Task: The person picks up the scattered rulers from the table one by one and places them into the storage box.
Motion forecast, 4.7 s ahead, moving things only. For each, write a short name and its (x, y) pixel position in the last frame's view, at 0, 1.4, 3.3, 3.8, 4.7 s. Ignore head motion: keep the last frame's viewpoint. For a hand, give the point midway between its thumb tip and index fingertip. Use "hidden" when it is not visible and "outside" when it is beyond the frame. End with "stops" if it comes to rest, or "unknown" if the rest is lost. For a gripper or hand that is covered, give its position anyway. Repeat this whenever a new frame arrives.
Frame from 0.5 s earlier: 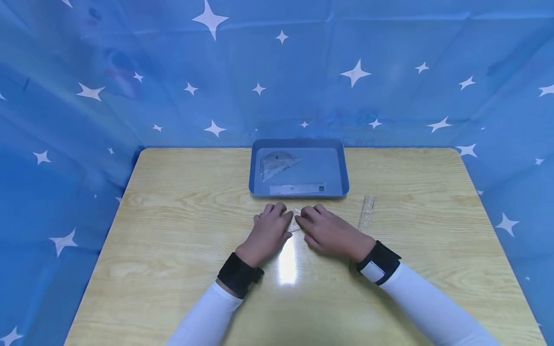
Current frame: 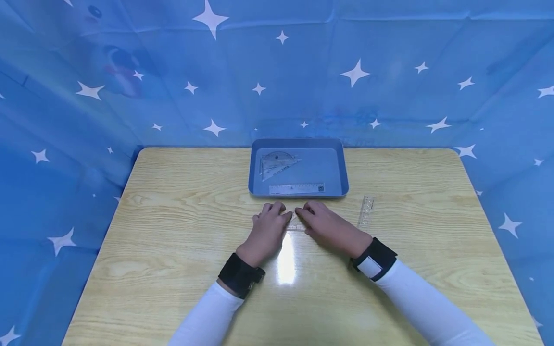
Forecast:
small clear triangle ruler: (295, 222) (299, 219) (294, 215) (295, 198) (287, 167)
left hand: (286, 218) (290, 221) (288, 213) (291, 198) (279, 169)
right hand: (299, 218) (301, 219) (298, 213) (303, 197) (291, 170)

